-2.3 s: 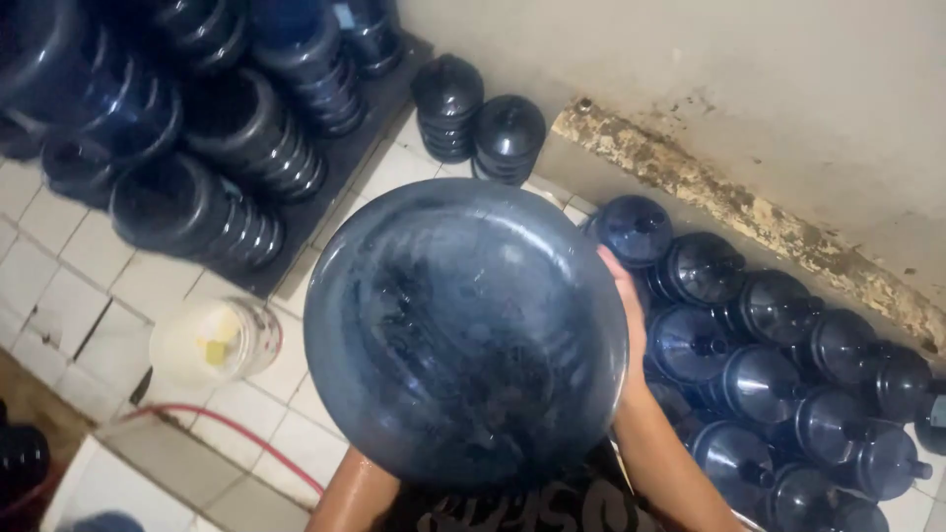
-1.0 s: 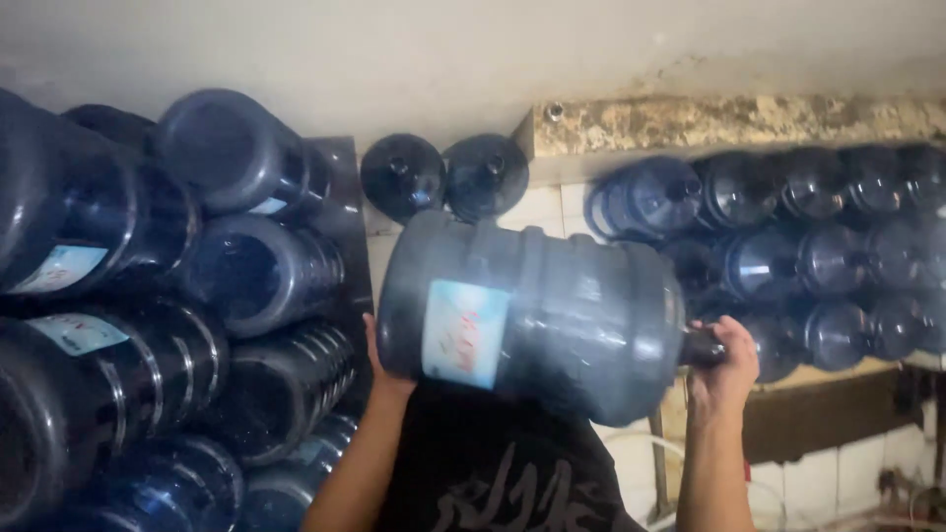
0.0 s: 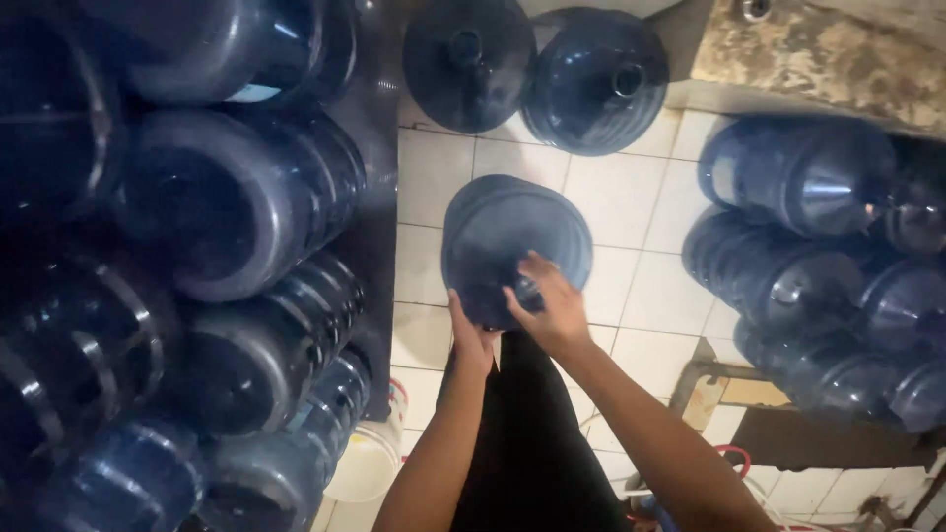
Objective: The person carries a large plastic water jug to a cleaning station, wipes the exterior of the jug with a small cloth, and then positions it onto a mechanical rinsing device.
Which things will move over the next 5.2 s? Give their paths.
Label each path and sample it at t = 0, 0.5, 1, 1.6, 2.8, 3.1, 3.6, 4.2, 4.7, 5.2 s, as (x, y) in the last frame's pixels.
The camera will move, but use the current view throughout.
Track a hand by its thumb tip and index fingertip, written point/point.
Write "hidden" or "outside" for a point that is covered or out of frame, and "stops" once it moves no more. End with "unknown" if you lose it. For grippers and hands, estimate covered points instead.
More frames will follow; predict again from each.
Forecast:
large blue plastic water jug: (514, 254) (453, 189) (449, 188) (449, 188) hidden hidden hidden hidden hidden hidden
large blue plastic water jug: (820, 372) (820, 372) (820, 372) (820, 372) (820, 372) (799, 342) (863, 413) outside outside outside
left hand: (451, 286)/(470, 277) (431, 220)/(431, 241) (475, 274)/(474, 267) outside outside (897, 431)/(917, 425) outside outside outside outside
right hand: (508, 289)/(522, 267) (435, 216)/(438, 194) (596, 271)/(615, 246) outside outside outside outside outside outside outside

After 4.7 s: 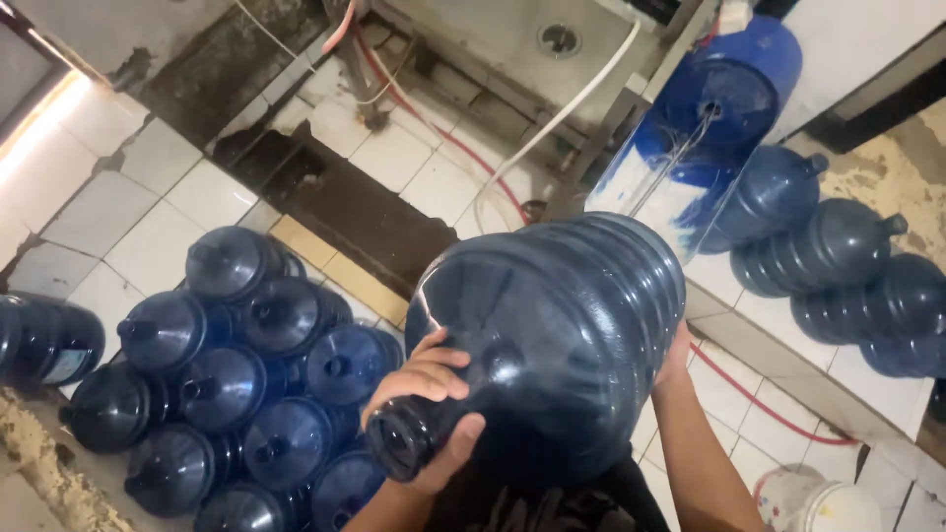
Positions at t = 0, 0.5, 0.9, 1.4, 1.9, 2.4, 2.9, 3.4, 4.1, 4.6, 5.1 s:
large blue plastic water jug: (540, 343) (461, 234) (423, 148) (450, 48) outside outside outside outside outside stops
white flexible water hose: (559, 121) (559, 121) (559, 121) (559, 121) (559, 121) (559, 121) (602, 110) (605, 85) (590, 49) (524, 56) (523, 28)
left hand: (479, 414)/(444, 383) (410, 167)/(373, 140) outside outside outside outside outside outside outside outside outside
right hand: (668, 293)/(640, 277) (567, 147)/(526, 153) (534, 88)/(508, 96) (530, 26)/(514, 25) outside/(511, 3) outside/(525, 11) (641, 6)/(662, 14) outside outside outside outside

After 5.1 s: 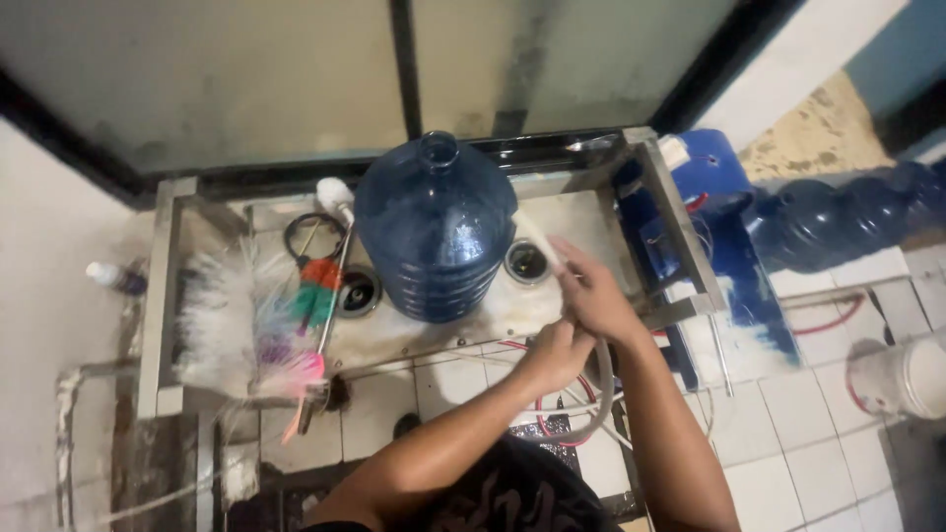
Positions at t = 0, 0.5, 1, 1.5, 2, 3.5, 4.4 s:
white flexible water hose: (603, 362) (604, 361) (583, 360) (553, 368) (548, 373) (558, 303) (545, 316)
left hand: (587, 332)/(586, 318) (483, 225)/(412, 186) (479, 224)/(408, 185) (454, 165)/(439, 137) (463, 164)/(441, 140) (433, 173)/(408, 146) (328, 232)/(313, 221)
right hand: (557, 270)/(552, 239) (560, 280)/(550, 255) (549, 279)/(542, 251) (532, 272)/(531, 244) (527, 287)/(526, 254) (541, 253)/(538, 228) (536, 254)/(537, 232)

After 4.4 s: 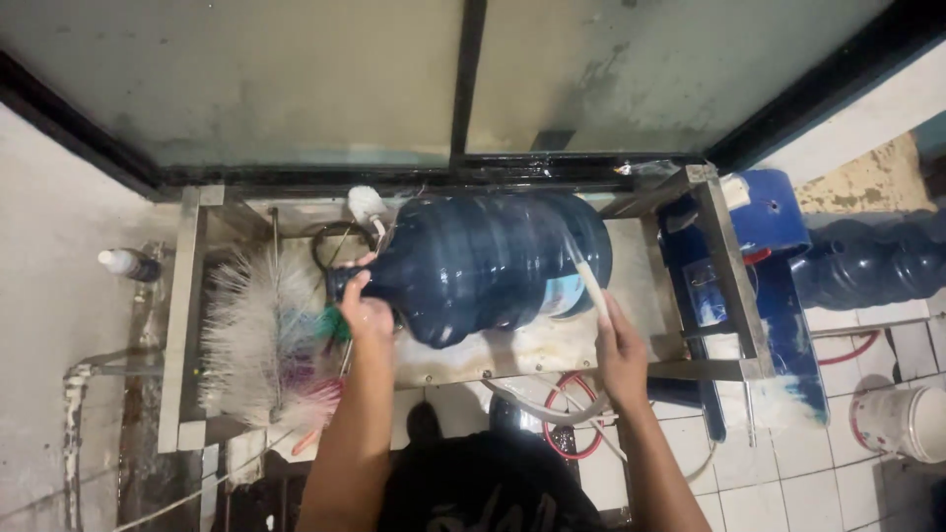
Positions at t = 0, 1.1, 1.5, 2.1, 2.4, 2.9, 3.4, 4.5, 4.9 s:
large blue plastic water jug: (485, 266) (481, 281) (493, 300) (446, 266) (424, 262) (447, 265) (454, 287) (465, 281) (457, 272)
white flexible water hose: (599, 396) (608, 398) (592, 409) (617, 416) (615, 407) (591, 399) (612, 392) (591, 397) (589, 399)
left hand: (366, 275)/(350, 260) (384, 364)/(353, 348) (400, 398)/(386, 363) (416, 384)/(388, 367) (417, 384)/(387, 371) (422, 394)/(411, 393) (420, 404)/(404, 383) (400, 375)/(364, 349) (381, 374)/(362, 355)
right hand: (593, 325)/(594, 297) (580, 328)/(575, 302) (566, 337)/(562, 312) (587, 341)/(581, 314) (578, 328)/(572, 302) (558, 324)/(549, 301) (581, 321)/(577, 296) (568, 324)/(564, 300) (563, 322)/(558, 295)

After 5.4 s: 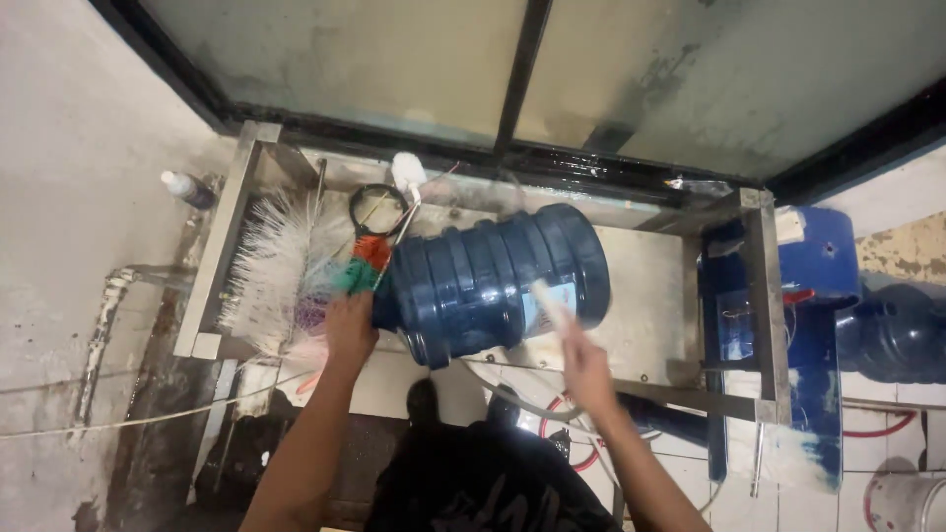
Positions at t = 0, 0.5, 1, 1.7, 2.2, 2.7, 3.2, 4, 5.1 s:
large blue plastic water jug: (495, 285) (487, 267) (500, 291) (495, 293) (502, 291) (500, 287) (504, 284) (510, 280) (496, 283)
white flexible water hose: (572, 408) (560, 411) (566, 416) (579, 427) (648, 435) (656, 431) (662, 427) (653, 414) (636, 424)
left hand: (367, 324)/(370, 297) (481, 288)/(447, 238) (509, 291)/(488, 252) (524, 299)/(490, 250) (528, 294)/(494, 237) (537, 272)/(525, 231) (568, 282)/(535, 242) (569, 259)/(539, 227) (559, 278)/(531, 244)
right hand: (565, 332)/(566, 305) (555, 333)/(558, 302) (561, 346)/(555, 304) (574, 344)/(568, 311) (637, 335)/(632, 307) (642, 351)/(634, 323) (642, 343)/(632, 321) (631, 332)/(622, 312) (633, 341)/(635, 318)

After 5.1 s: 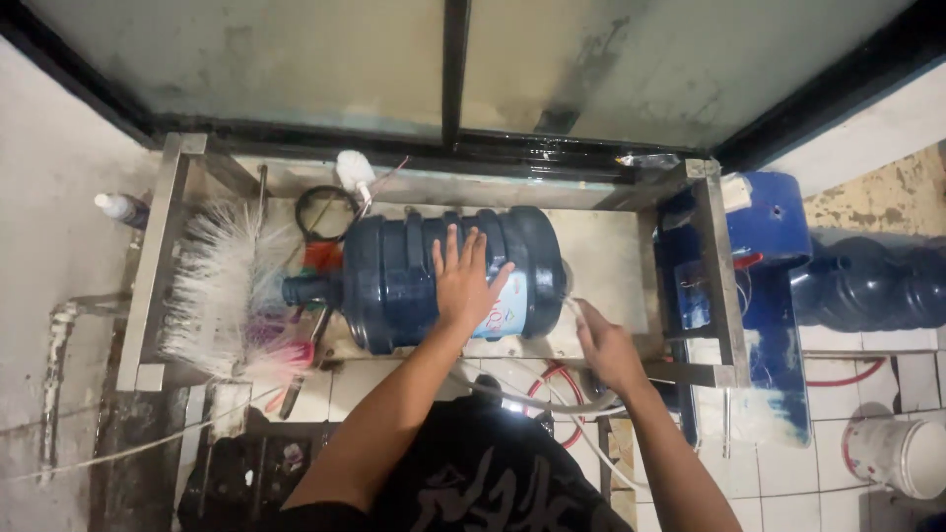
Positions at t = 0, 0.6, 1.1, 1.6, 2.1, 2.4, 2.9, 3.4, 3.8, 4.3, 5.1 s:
large blue plastic water jug: (446, 278) (444, 294) (445, 288) (444, 289) (444, 287) (449, 285) (448, 287) (453, 291) (440, 290) (440, 256) (440, 250)
white flexible water hose: (597, 403) (557, 402) (493, 387) (531, 400) (576, 413) (585, 421) (582, 425) (560, 395) (550, 356) (564, 408) (577, 402)
left hand: (509, 266)/(479, 235) (493, 294)/(469, 248) (477, 288)/(468, 248) (483, 281)/(469, 243) (483, 283)/(469, 246) (486, 277)/(472, 240) (333, 305)/(331, 260) (333, 323)/(331, 277) (332, 304)/(332, 252) (484, 291)/(463, 238) (485, 281)/(461, 225)
right hand: (588, 322)/(589, 298) (528, 319)/(526, 289) (458, 311)/(461, 297) (522, 316)/(519, 286) (579, 320)/(584, 308) (587, 333)/(589, 321) (571, 335)/(569, 326) (573, 315)/(568, 332) (564, 281)/(558, 289) (570, 334)/(575, 309) (561, 326)/(556, 297)

